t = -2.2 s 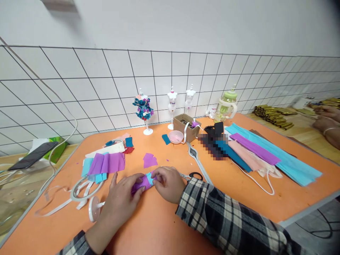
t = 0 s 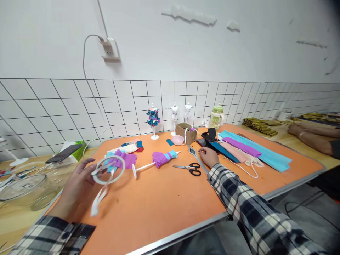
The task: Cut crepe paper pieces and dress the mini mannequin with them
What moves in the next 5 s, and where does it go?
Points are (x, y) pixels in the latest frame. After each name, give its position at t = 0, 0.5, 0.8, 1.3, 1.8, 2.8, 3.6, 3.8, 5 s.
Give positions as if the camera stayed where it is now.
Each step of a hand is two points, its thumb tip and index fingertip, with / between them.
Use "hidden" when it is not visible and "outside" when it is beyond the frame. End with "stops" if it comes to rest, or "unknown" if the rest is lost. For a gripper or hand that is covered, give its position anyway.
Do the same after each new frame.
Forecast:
white tape roll: (108, 170) (108, 163) (145, 168) (151, 171) (150, 171) (152, 173) (152, 171) (153, 172) (150, 178)
right hand: (199, 152)/(200, 151) (182, 167)/(177, 166) (163, 162)/(160, 158) (153, 175)/(150, 175) (151, 178)/(151, 173) (153, 177)/(152, 175) (155, 174)/(153, 176) (156, 175)/(154, 177) (157, 175)/(156, 175)

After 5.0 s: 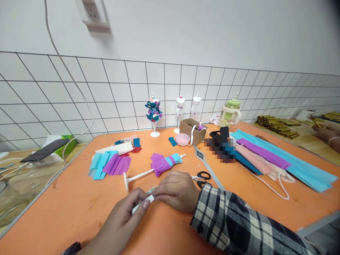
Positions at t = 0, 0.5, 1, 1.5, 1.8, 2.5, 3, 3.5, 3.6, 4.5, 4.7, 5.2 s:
white tape roll: (144, 202) (142, 200) (139, 198) (134, 181) (132, 179) (142, 186) (144, 188) (143, 187) (143, 187) stops
black-handled scissors: (197, 178) (197, 178) (197, 178) (195, 179) (191, 190) (161, 203) (163, 200) (162, 203) (162, 204) (163, 209) stops
left hand: (149, 200)/(147, 211) (135, 223)/(140, 228) (140, 199)/(138, 207) (130, 188)/(135, 187) (130, 188)/(133, 185) (136, 196)/(141, 193) (140, 198)/(144, 198) (141, 199)/(144, 198) (141, 199)/(144, 198) stops
right hand: (155, 198)/(153, 197) (157, 214)/(158, 222) (161, 191)/(158, 185) (205, 180)/(198, 176) (203, 193)/(196, 187) (163, 247)/(164, 205) (163, 236)/(165, 201) (163, 237)/(164, 203) (163, 237)/(165, 204) (163, 244)/(165, 217) (165, 254)/(164, 216) (163, 246)/(165, 217)

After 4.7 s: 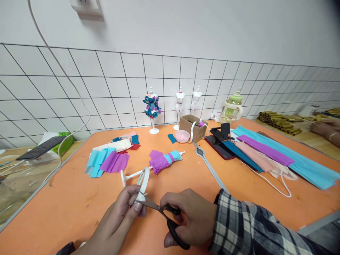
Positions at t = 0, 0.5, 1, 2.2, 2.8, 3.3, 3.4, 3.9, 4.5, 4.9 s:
white tape roll: (143, 186) (143, 186) (143, 187) (139, 185) (96, 175) (102, 180) (97, 180) stops
black-handled scissors: (160, 208) (162, 208) (160, 207) (180, 189) (179, 185) (180, 188) (179, 187) (179, 197) (176, 203) (173, 202)
left hand: (138, 201)/(143, 199) (139, 201)/(142, 199) (139, 201)/(143, 199) (135, 202)/(139, 196) (100, 181)/(99, 177) (112, 188)/(117, 178) (128, 203)/(136, 194) (174, 236)/(181, 202) (169, 225)/(178, 205) (167, 231)/(174, 201)
right hand: (162, 254)/(162, 214) (161, 247)/(163, 215) (161, 250)/(162, 210) (177, 180)/(180, 182) (184, 193)/(182, 182) (184, 203)/(185, 187) (184, 206)/(181, 184) (172, 182)/(167, 176) (168, 180)/(166, 180) (171, 176)/(170, 177)

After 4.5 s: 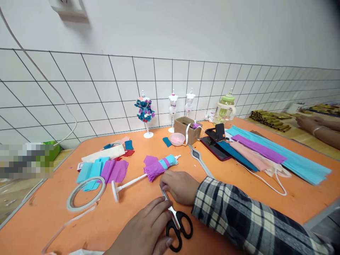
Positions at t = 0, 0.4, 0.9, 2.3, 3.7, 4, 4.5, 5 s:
black-handled scissors: (173, 212) (170, 212) (158, 199) (158, 212) stops
left hand: (167, 239)/(175, 215) (165, 245)/(171, 211) (156, 205)/(157, 192) (150, 196)/(159, 201) (155, 175)/(155, 172) (159, 181)/(161, 172) (160, 179)/(164, 179) (162, 179)/(162, 181)
right hand: (164, 187)/(162, 188) (167, 183)/(166, 184) (169, 174)/(167, 176) (156, 195)/(152, 197) (172, 172)/(165, 169) (171, 177)/(166, 169) (174, 174)/(168, 175) (174, 177)/(166, 179)

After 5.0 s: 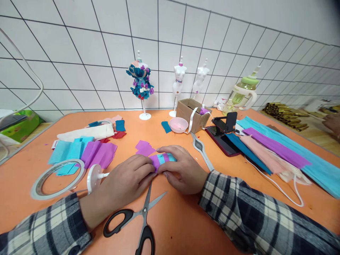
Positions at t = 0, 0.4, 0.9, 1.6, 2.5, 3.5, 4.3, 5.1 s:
mini mannequin in purple and blue paper dress: (154, 164) (153, 164) (154, 161) (154, 161) (153, 161) (152, 161) (148, 163) (145, 145)
left hand: (154, 173)/(154, 174) (151, 173)/(155, 173) (151, 171)/(155, 173) (151, 171)/(153, 172) (151, 170)/(151, 172) (151, 166)/(156, 151) (124, 170)/(126, 161) (128, 168)/(132, 166)
right hand: (169, 172)/(159, 173) (167, 172)/(158, 173) (168, 170)/(157, 172) (158, 173)/(160, 170) (156, 171)/(161, 170) (160, 165)/(162, 156) (166, 162)/(170, 155) (165, 165)/(159, 153)

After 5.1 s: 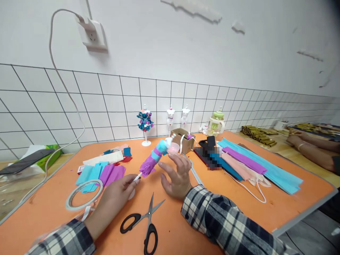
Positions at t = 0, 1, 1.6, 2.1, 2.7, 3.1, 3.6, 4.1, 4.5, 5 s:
mini mannequin in purple and blue paper dress: (150, 164) (155, 167) (160, 172) (151, 165) (160, 169) (159, 171) (160, 177) (158, 171) (161, 178) (161, 176)
left hand: (139, 180)/(140, 180) (148, 188)/(141, 194) (146, 187)/(141, 192) (139, 180)/(141, 181) (143, 188)/(145, 187) (143, 186)/(145, 186) (142, 188)/(143, 189) (142, 184)/(144, 184) (143, 189)/(145, 189) (142, 188)/(145, 187)
right hand: (164, 174)/(160, 165) (159, 169)/(154, 171) (160, 174)/(162, 158) (152, 190)/(159, 161) (155, 179)/(157, 166) (160, 174)/(157, 170) (156, 180)/(154, 171) (158, 179)/(159, 165) (158, 178)/(160, 164) (160, 176)/(161, 163)

